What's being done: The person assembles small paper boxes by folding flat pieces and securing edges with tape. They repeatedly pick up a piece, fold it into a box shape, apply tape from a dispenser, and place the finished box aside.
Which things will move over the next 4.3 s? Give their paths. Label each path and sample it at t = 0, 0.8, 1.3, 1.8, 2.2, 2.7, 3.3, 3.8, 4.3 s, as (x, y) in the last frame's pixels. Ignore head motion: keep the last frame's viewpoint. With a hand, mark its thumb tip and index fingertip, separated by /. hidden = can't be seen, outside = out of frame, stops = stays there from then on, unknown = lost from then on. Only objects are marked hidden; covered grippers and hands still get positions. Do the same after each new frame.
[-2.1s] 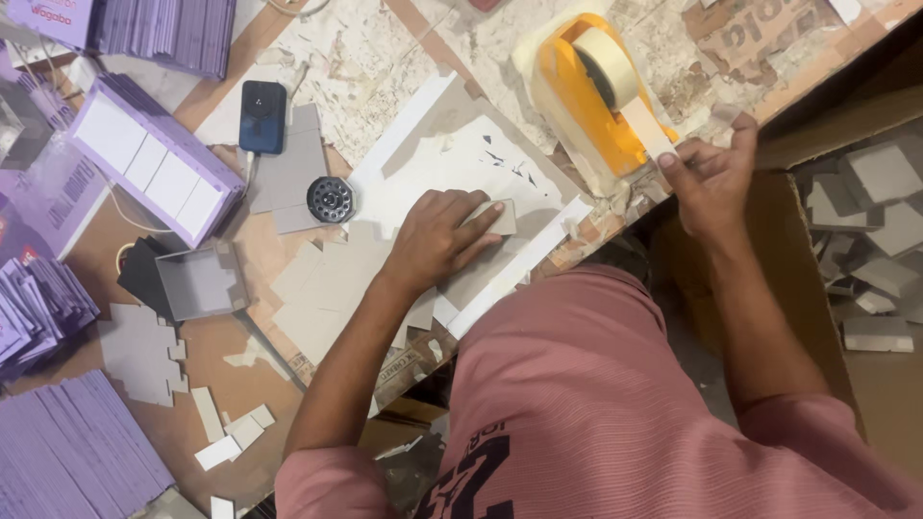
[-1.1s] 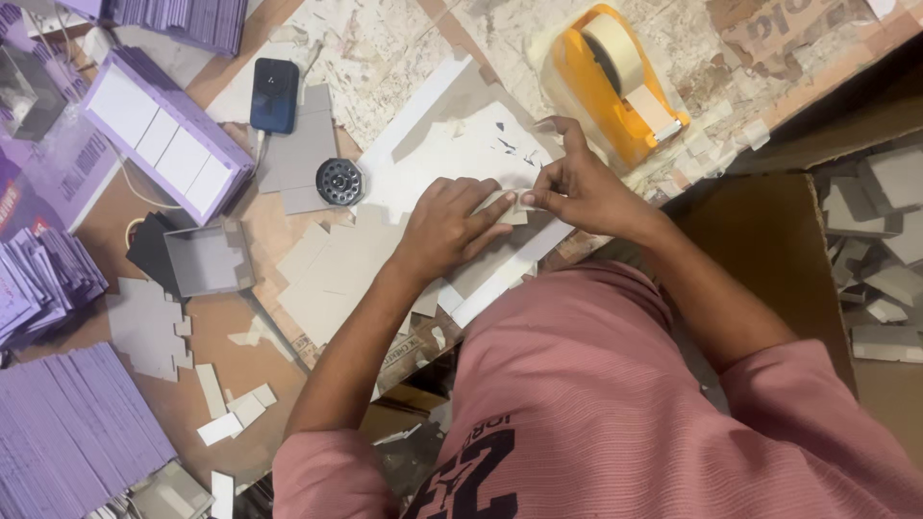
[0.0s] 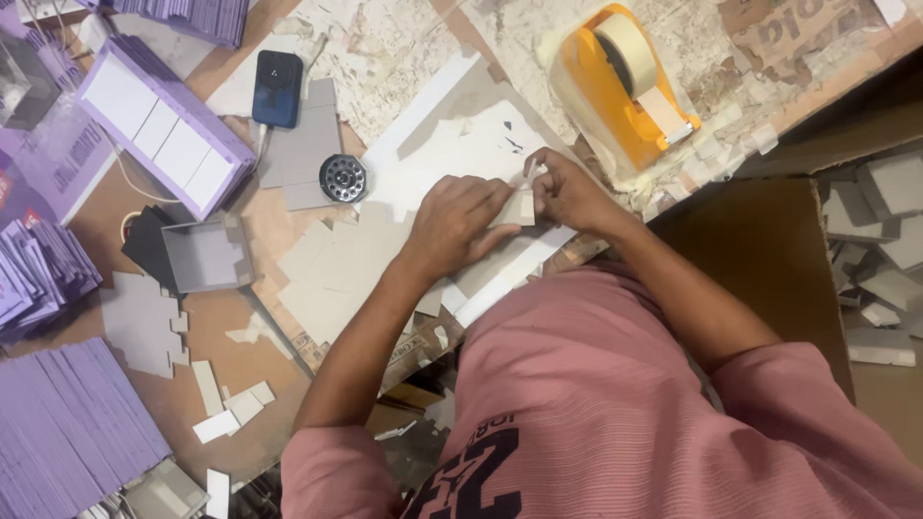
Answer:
grey cardboard box: (506, 208) (491, 220) (507, 214) (510, 212) (514, 213) (513, 211) (511, 212) (516, 212) (513, 194)
left hand: (516, 230)/(510, 184) (499, 177)/(447, 156) (514, 244)/(524, 187) (526, 241)/(538, 194) (526, 234)/(539, 190) (526, 233)/(538, 190) (522, 233)/(537, 190) (527, 235)/(535, 188) (534, 233)/(525, 193)
right hand: (533, 204)/(525, 174) (531, 253)/(539, 184) (536, 219)/(542, 172) (537, 211)/(544, 170) (568, 197)/(564, 175) (554, 212)/(551, 194) (531, 212)/(537, 167) (552, 208)/(543, 199) (557, 166)/(557, 158)

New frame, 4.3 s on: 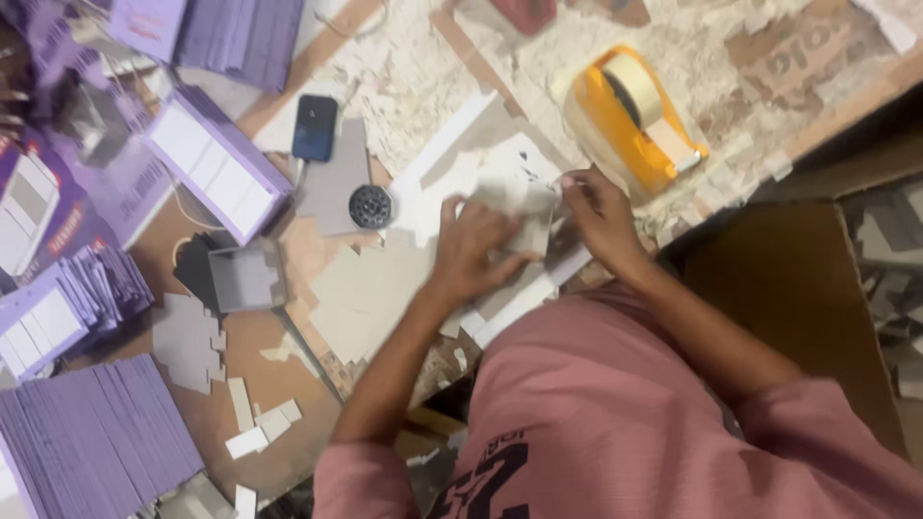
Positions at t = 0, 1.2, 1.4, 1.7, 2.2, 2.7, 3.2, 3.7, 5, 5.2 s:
grey cardboard box blank: (366, 296) (410, 282) (403, 282) (448, 255) (468, 237) (487, 231) (471, 235) (457, 229) (466, 243) (465, 244)
left hand: (536, 255)/(527, 217) (457, 338)/(452, 252) (445, 336)/(460, 258) (474, 307)/(491, 280) (427, 244)/(403, 224) (448, 241)/(450, 221) (463, 240)/(479, 195) (430, 228)/(419, 204) (495, 268)/(486, 230) (497, 266)/(487, 232)
right hand: (557, 193)/(559, 186) (843, 253)/(876, 218) (766, 233)/(786, 195) (521, 217)/(514, 215) (532, 242)/(549, 203) (543, 218)/(524, 191) (525, 231)/(506, 194) (511, 229)/(525, 181) (503, 269)/(487, 220) (578, 227)/(592, 186)

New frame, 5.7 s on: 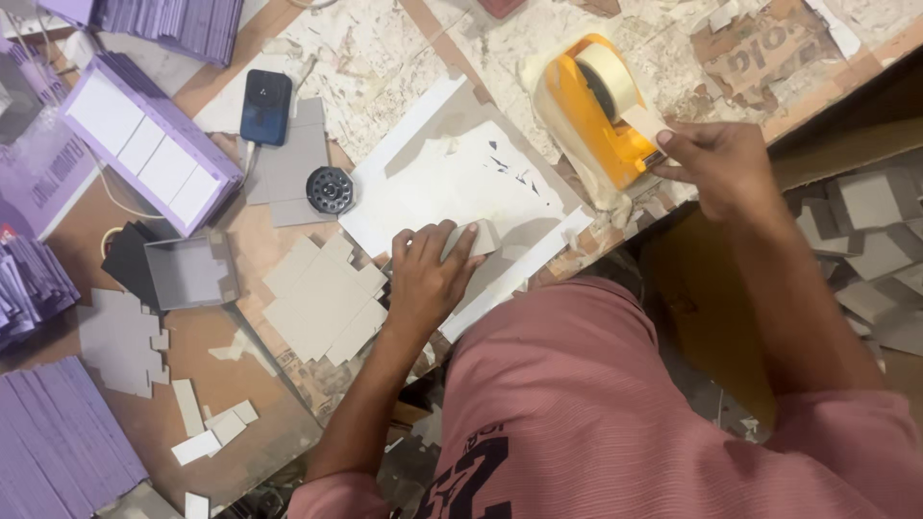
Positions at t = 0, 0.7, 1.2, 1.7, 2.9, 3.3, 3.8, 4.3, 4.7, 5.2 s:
grey cardboard box blank: (461, 241) (463, 242) (465, 242) (460, 242) (467, 244) (470, 245) (471, 251) (435, 229) (470, 230) (477, 228)
left hand: (482, 260)/(473, 226) (480, 260)/(471, 227) (481, 261)/(472, 228) (478, 259)/(469, 225) (483, 260)/(476, 225) (483, 261)/(464, 223) (473, 253)/(444, 210) (445, 186)/(403, 170) (488, 265)/(492, 215) (496, 255)/(500, 205)
right hand: (667, 135)/(662, 140) (673, 180)/(687, 195) (663, 148)/(687, 114) (673, 174)/(723, 131) (490, 233)/(491, 148) (487, 238)/(474, 185) (499, 250)/(526, 175) (488, 286)/(488, 239) (513, 244)/(516, 193) (504, 227)/(510, 175)

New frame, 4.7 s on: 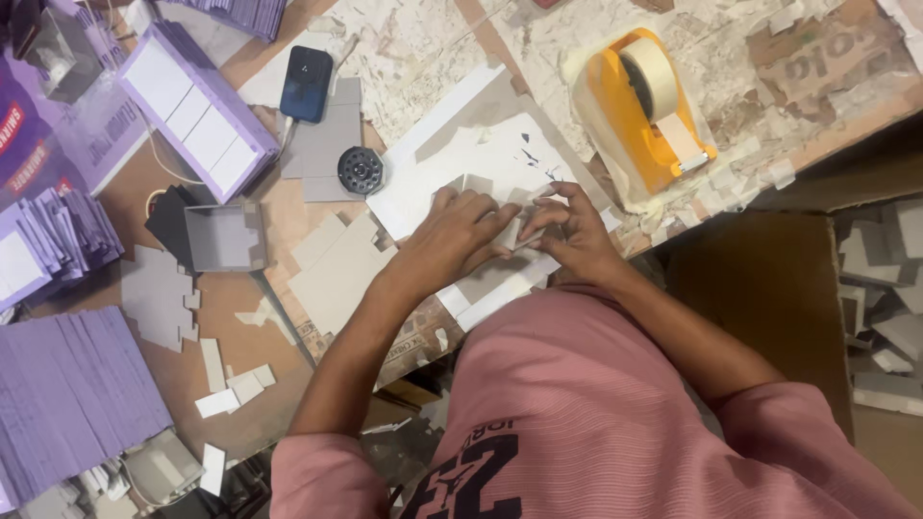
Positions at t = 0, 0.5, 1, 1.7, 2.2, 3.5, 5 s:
grey cardboard box blank: (495, 221) (502, 219) (508, 216) (506, 212) (507, 211) (525, 198) (531, 200)
left hand: (509, 257)/(518, 207) (518, 247)/(526, 197) (522, 246)/(533, 192) (519, 237)/(531, 190) (516, 237)/(523, 167) (522, 226)/(527, 183) (529, 222)/(540, 185)
right hand: (537, 239)/(545, 187) (530, 221)/(540, 168) (531, 218)/(539, 163) (541, 211)/(537, 220) (515, 212)/(531, 214) (558, 224)/(541, 197) (770, 160)/(776, 150)

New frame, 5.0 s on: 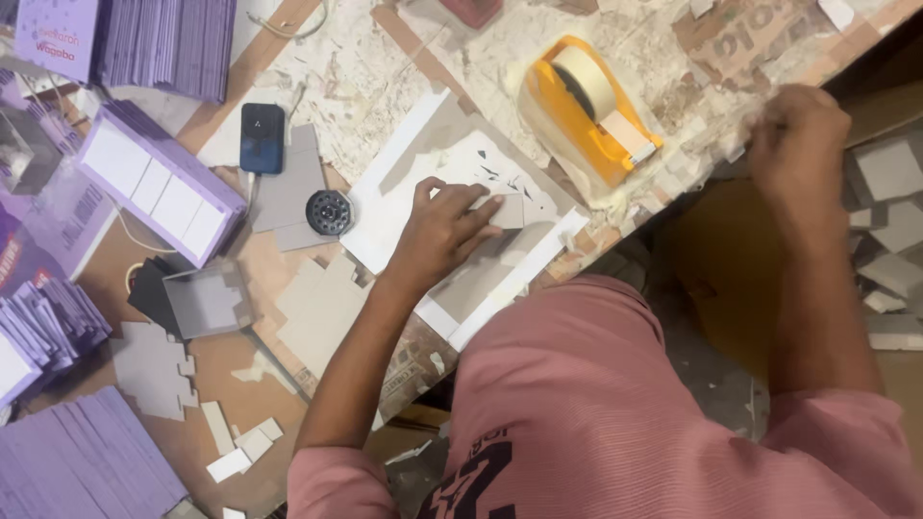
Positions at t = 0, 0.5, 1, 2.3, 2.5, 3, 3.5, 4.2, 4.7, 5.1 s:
grey cardboard box blank: (495, 212) (492, 212) (494, 209) (491, 213) (491, 213) (485, 225) (488, 236) (499, 235) stops
left hand: (497, 232)/(500, 196) (494, 235)/(498, 200) (495, 235)/(497, 200) (498, 235)/(491, 194) (496, 239)/(490, 189) (492, 227)/(469, 183) (493, 221)/(478, 185) (505, 262)/(514, 214) stops
right hand: (721, 136)/(725, 125) (639, 134)/(675, 86) (716, 149)/(735, 109) (502, 212)/(507, 137) (510, 214)/(491, 157) (526, 202)/(542, 156) (518, 252)/(521, 194) (522, 243)/(517, 192) (544, 239)/(545, 219) (531, 243)/(539, 186)

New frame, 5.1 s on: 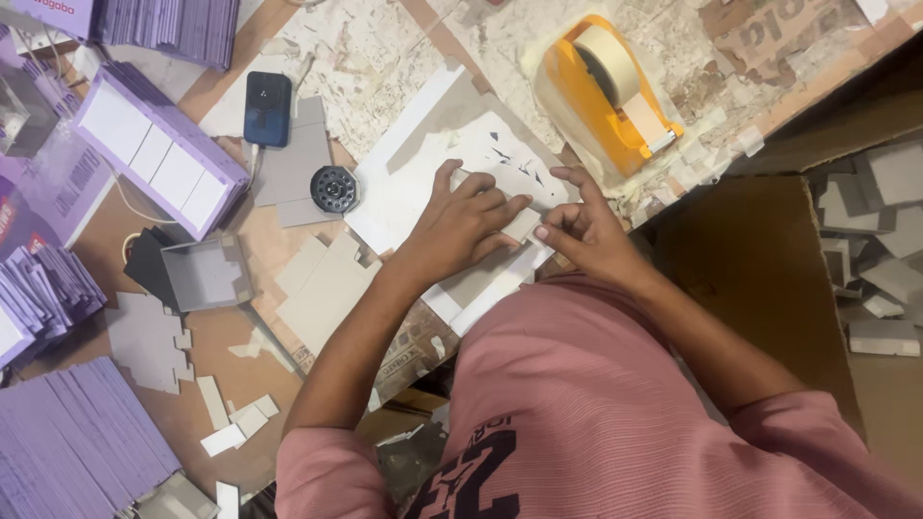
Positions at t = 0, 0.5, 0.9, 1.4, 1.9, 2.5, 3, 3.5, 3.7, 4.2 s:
grey cardboard box blank: (329, 291) (329, 291) (329, 291) (329, 291) (310, 290) (318, 289) (415, 255) (454, 223) (453, 224) (462, 198)
left hand: (517, 249)/(526, 198) (518, 251)/(526, 184) (523, 261)/(534, 209) (399, 235)/(380, 219) (317, 290)/(280, 315) (318, 293)/(281, 287) (458, 242)/(431, 251) (470, 224)/(475, 192) (471, 219)/(473, 187) (446, 213)/(397, 176)
right hand: (539, 233)/(550, 174) (525, 227)/(529, 222) (561, 234)/(548, 222) (774, 261)/(779, 235) (366, 276)/(372, 245) (420, 230)/(411, 210) (499, 232)/(468, 195) (518, 212)/(494, 169) (513, 214)/(489, 168) (507, 176)/(489, 154)

